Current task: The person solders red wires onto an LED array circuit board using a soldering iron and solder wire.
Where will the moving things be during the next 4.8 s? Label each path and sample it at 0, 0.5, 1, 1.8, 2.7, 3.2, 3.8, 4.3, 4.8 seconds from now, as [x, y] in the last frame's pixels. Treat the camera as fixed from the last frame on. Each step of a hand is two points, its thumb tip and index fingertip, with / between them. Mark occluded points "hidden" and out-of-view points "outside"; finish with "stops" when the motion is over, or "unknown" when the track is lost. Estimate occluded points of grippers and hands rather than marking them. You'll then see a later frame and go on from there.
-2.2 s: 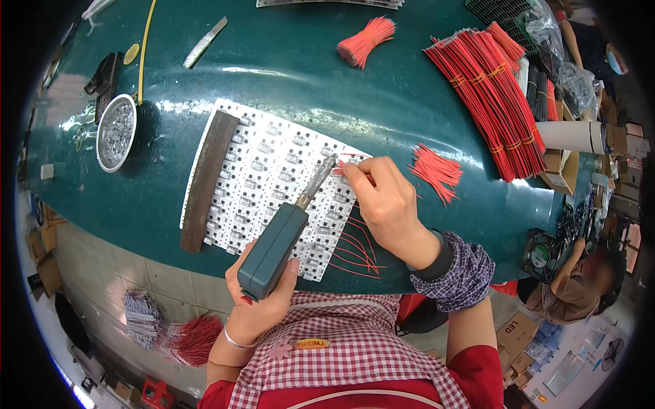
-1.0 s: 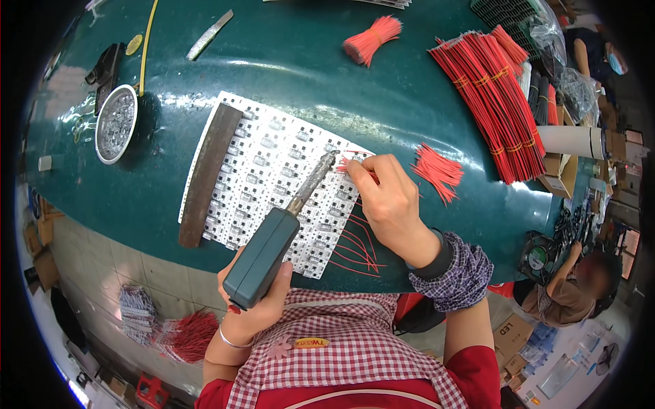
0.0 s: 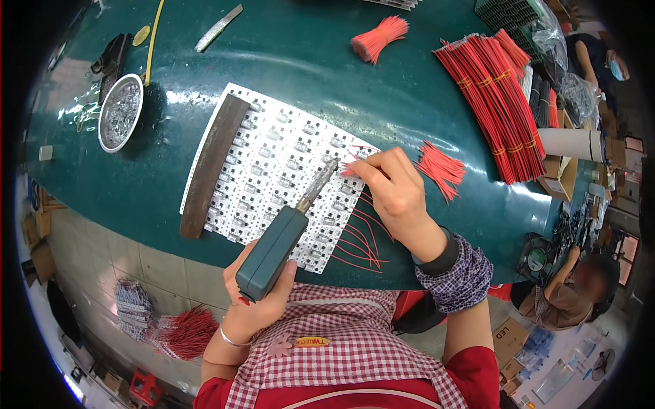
dark green soldering gun: [283, 235] [286, 234] [273, 240] [288, 232] [275, 237] [283, 238] [289, 236] [270, 239] [272, 244]
small bunch of short red wires: [375, 175] [374, 174] [375, 175] [375, 175] [370, 187] [369, 187] [367, 187] [367, 186] [366, 191]
left hand: [290, 264]/[284, 249] [291, 266]/[286, 251] [284, 267]/[279, 256] [292, 262]/[288, 252] [285, 266]/[279, 253] [288, 268]/[282, 250] [289, 266]/[284, 255] [281, 266]/[275, 253] [279, 273]/[273, 256]
right hand: [365, 177]/[356, 165] [368, 179]/[356, 163] [368, 179]/[357, 164] [366, 179]/[354, 159] [360, 195]/[354, 174] [358, 186]/[349, 173] [358, 188]/[348, 173] [359, 189]/[349, 173] [361, 192]/[350, 180]

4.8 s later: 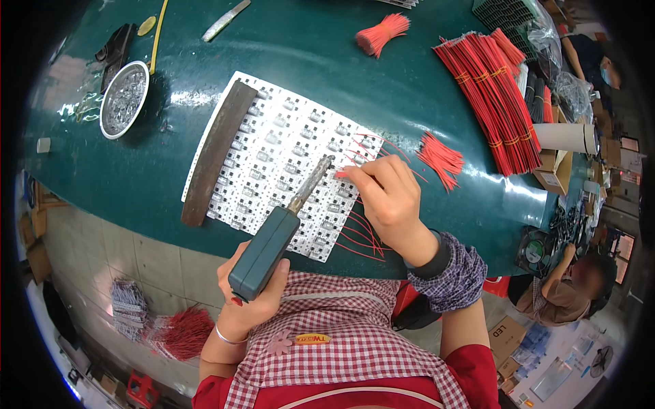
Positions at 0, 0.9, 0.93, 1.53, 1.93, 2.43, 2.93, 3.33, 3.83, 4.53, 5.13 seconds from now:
dark green soldering gun: [274, 234] [284, 237] [284, 237] [278, 238] [284, 237] [284, 237] [277, 239] [274, 240] [282, 239] [265, 248] [260, 247]
small bunch of short red wires: [368, 180] [369, 179] [369, 179] [370, 180] [371, 182] [370, 181] [372, 183] [367, 190] [366, 190] [363, 189] [373, 199]
left hand: [281, 263]/[275, 245] [287, 266]/[281, 254] [287, 266]/[281, 254] [284, 268]/[280, 253] [288, 265]/[283, 251] [288, 264]/[283, 255] [284, 267]/[279, 252] [281, 267]/[275, 251] [285, 267]/[281, 254] [278, 271]/[273, 261] [274, 271]/[268, 260]
right hand: [364, 181]/[353, 168] [358, 188]/[351, 166] [357, 188]/[351, 166] [357, 186]/[352, 166] [361, 190]/[352, 170] [359, 189]/[350, 169] [357, 191]/[352, 172] [358, 191]/[347, 178] [355, 189]/[345, 178] [353, 188]/[345, 176] [365, 198]/[361, 184]

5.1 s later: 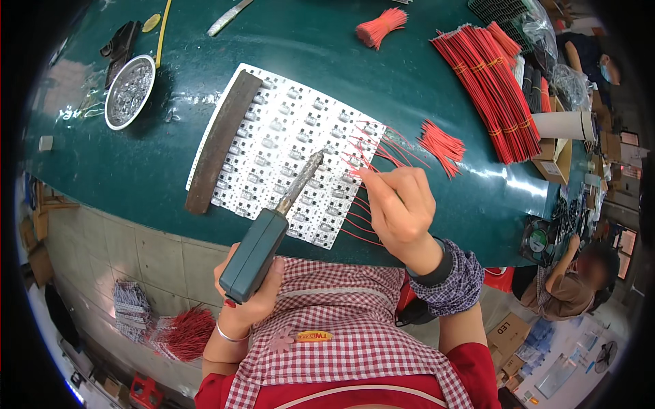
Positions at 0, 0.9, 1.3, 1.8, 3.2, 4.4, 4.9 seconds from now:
dark green soldering gun: [264, 236] [278, 239] [273, 243] [256, 249] [273, 244] [267, 247] [265, 249]
small bunch of short red wires: [377, 185] [367, 179] [367, 180] [371, 181] [361, 190] [362, 192] [377, 206]
left hand: [278, 261]/[272, 249] [282, 264]/[277, 251] [280, 268]/[275, 259] [272, 270]/[264, 254] [277, 270]/[273, 257] [275, 274]/[270, 260] [274, 276]/[268, 261]
right hand: [369, 185]/[364, 169] [359, 180]/[348, 169] [358, 180]/[347, 169] [361, 184]/[351, 172] [350, 190]/[340, 179] [353, 194]/[342, 183] [371, 206]/[365, 198]

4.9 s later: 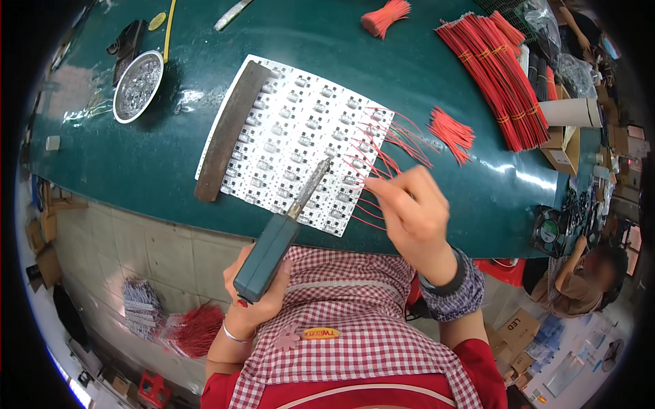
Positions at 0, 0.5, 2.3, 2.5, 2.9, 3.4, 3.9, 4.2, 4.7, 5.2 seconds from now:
dark green soldering gun: [275, 239] [284, 242] [283, 250] [283, 249] [276, 253] [272, 255] [276, 259] [277, 258] [271, 263] [267, 259]
small bunch of short red wires: [388, 192] [373, 178] [367, 194] stops
left hand: [285, 266]/[279, 251] [288, 268]/[281, 254] [286, 273]/[280, 255] [286, 272]/[279, 256] [282, 271]/[277, 258] [279, 277]/[274, 261] [281, 281]/[277, 266] stops
right hand: [382, 193]/[375, 184] [366, 181]/[355, 172] [351, 195]/[348, 184] [353, 196]/[348, 184] [352, 196]/[348, 184] [354, 196]/[349, 185] [355, 199]/[349, 187] [355, 199]/[348, 187] [357, 200]/[348, 187] [363, 199]/[355, 190]

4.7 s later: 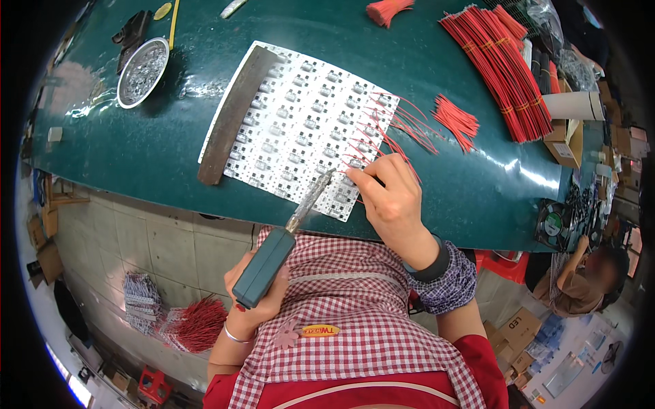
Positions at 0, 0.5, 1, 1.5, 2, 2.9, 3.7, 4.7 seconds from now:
dark green soldering gun: [273, 251] [270, 247] [267, 242] [264, 243] [272, 249] [280, 252] [266, 258] [261, 245]
single short red wire: hidden hidden [405, 124] [399, 151] [362, 205] [358, 204] [356, 203] [354, 215]
right hand: [362, 186]/[353, 172] [367, 185]/[359, 175] [378, 118]/[384, 114] [386, 149]/[387, 139] [349, 190]/[347, 182] [348, 189]/[345, 182] [346, 190]/[343, 182] [426, 156]/[430, 155]

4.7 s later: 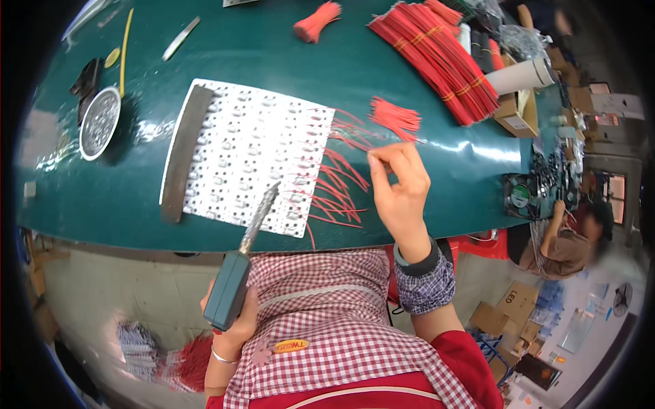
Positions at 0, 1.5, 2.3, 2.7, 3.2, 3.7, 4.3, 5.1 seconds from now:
dark green soldering gun: [233, 272] [232, 269] [244, 279] [248, 280] [251, 282] [251, 284] [241, 288] [251, 285]
small bunch of short red wires: hidden [401, 125] [318, 205] [318, 204] [317, 204] [318, 204] [371, 220] [313, 221]
left hand: [252, 291]/[244, 283] [251, 286]/[242, 277] [257, 302]/[248, 287] [258, 302]/[250, 286] [258, 300]/[251, 289] [260, 300]/[252, 292] [253, 306]/[246, 293] [256, 304]/[250, 295]
right hand: [373, 160]/[375, 157] [401, 138]/[398, 135] [311, 211]/[299, 204] [309, 211]/[298, 203] [309, 209]/[299, 203] [309, 209]/[298, 202] [357, 220]/[351, 212] [298, 223]/[292, 215]

